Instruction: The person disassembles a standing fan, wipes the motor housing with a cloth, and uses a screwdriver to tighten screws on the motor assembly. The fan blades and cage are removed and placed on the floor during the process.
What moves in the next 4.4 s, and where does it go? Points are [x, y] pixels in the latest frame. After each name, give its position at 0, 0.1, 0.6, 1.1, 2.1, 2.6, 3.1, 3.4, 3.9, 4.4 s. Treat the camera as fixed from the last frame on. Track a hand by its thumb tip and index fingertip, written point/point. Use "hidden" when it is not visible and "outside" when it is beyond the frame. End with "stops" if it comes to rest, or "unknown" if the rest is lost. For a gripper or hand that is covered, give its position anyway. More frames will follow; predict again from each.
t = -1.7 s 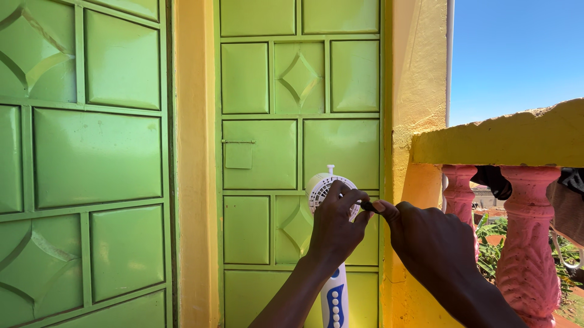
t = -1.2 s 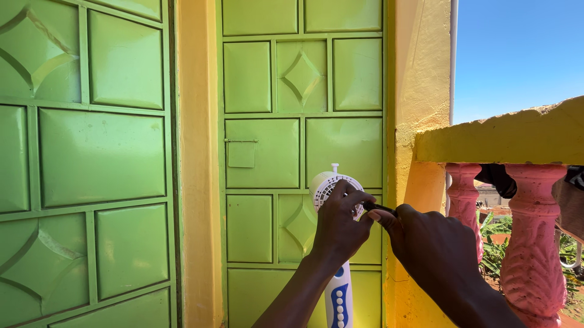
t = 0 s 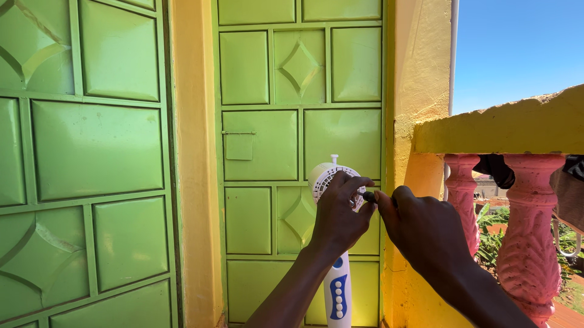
left hand: [375, 203]/[372, 187] [375, 202]/[370, 189] [368, 208]/[376, 191] [374, 203]/[367, 194] [356, 195]/[360, 208] [351, 200]/[350, 211] [350, 197]/[354, 212] [351, 197]/[355, 211] [356, 201]/[355, 214] [342, 197]/[345, 212]
right hand: [380, 201]/[402, 211] [384, 205]/[408, 213] [373, 211]/[395, 220] [377, 198]/[398, 205] [388, 210]/[389, 203] [373, 194]/[393, 217] [370, 203]/[378, 193] [389, 217]/[379, 198] [385, 212]/[388, 208] [371, 212]/[378, 197]

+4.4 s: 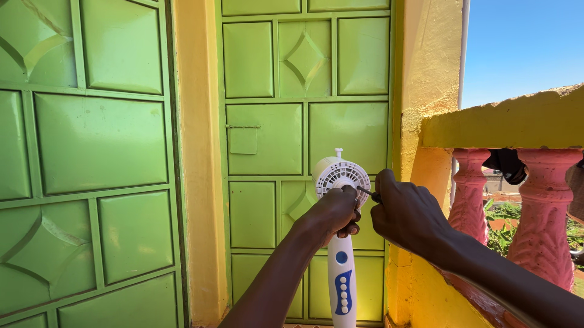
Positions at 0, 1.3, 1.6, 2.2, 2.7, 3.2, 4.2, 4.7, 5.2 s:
black-handled screwdriver: [375, 196] [378, 200] [389, 224] outside outside outside outside outside outside
left hand: [352, 192]/[355, 207] [357, 191]/[364, 207] [354, 191]/[367, 214] outside outside outside outside outside outside
right hand: [383, 207]/[390, 192] [376, 207]/[395, 218] [385, 232]/[397, 238] outside outside outside outside outside outside

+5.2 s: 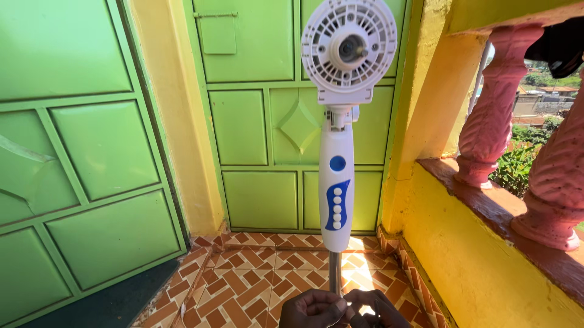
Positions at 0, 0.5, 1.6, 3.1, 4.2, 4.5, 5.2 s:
black-handled screwdriver: outside [404, 210] [382, 104] [369, 103] [387, 94] [383, 88] [377, 98]
left hand: [338, 305]/[336, 302] [361, 177]/[363, 182] [329, 78]/[329, 85] [330, 79]/[310, 78] [336, 93]/[347, 81] [334, 92]/[347, 79] [338, 78]/[326, 63]
right hand: [349, 307]/[349, 297] [369, 196]/[373, 180] [357, 85]/[367, 83] [348, 83]/[357, 91] [351, 85]/[367, 104] [348, 85]/[367, 106] [348, 87]/[370, 94]

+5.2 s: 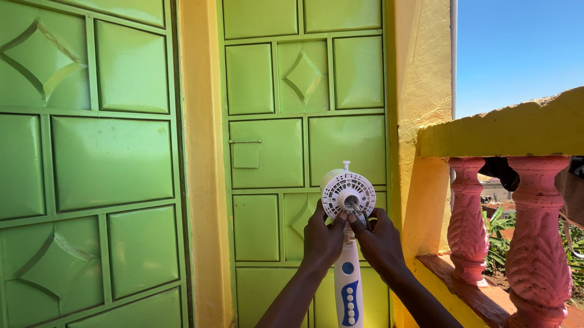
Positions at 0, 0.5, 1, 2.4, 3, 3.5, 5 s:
black-handled screwdriver: [368, 223] [381, 242] [366, 240] [355, 223] [360, 228] [362, 230] [360, 222]
left hand: [344, 214]/[336, 203] [340, 213]/[335, 202] [340, 215]/[341, 212] [354, 219]/[360, 232] [349, 215]/[361, 225] [352, 216]/[363, 227] [349, 213]/[358, 228]
right hand: [350, 218]/[364, 219] [371, 243]/[371, 235] [370, 251]/[371, 244] [359, 222]/[369, 217] [361, 239]/[378, 247] [359, 242]/[377, 231] [359, 231]/[380, 237]

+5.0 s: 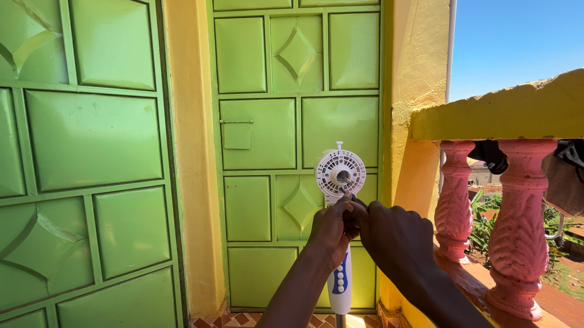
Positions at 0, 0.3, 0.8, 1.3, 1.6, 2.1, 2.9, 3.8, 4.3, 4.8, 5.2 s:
black-handled screwdriver: [358, 202] [353, 198] [346, 194] [354, 198] [354, 199] [354, 203] [350, 199] [352, 195] [354, 202] [357, 202] [357, 207]
left hand: [346, 194]/[355, 208] [338, 197]/[346, 211] [355, 218]/[342, 201] [351, 221]/[339, 205] [347, 222]/[340, 207] [349, 222]/[341, 207] [348, 222]/[336, 205] stops
right hand: [357, 211]/[377, 218] [369, 219]/[364, 204] [365, 219]/[358, 202] [358, 202]/[371, 216] [361, 202]/[379, 195] [367, 226]/[369, 216] [370, 228]/[365, 215] [366, 221]/[366, 208] [370, 228]/[372, 219] [353, 205]/[371, 219] [360, 210]/[374, 233]

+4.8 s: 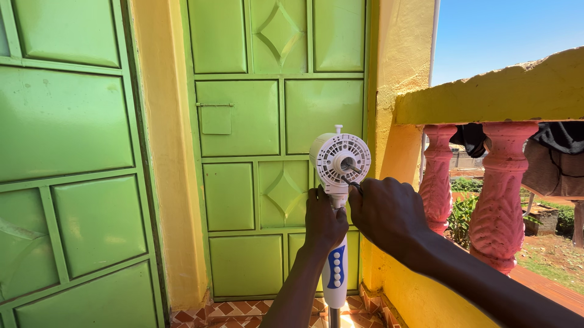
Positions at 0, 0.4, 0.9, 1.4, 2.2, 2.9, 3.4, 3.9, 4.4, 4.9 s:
black-handled screwdriver: [356, 188] [356, 193] [364, 290] outside outside outside outside outside outside outside
left hand: [342, 210]/[329, 194] [342, 210]/[326, 192] [331, 303]/[308, 290] outside outside outside outside outside outside outside
right hand: [353, 191]/[371, 205] [360, 196]/[374, 220] [351, 288]/[352, 286] outside outside outside outside outside outside outside

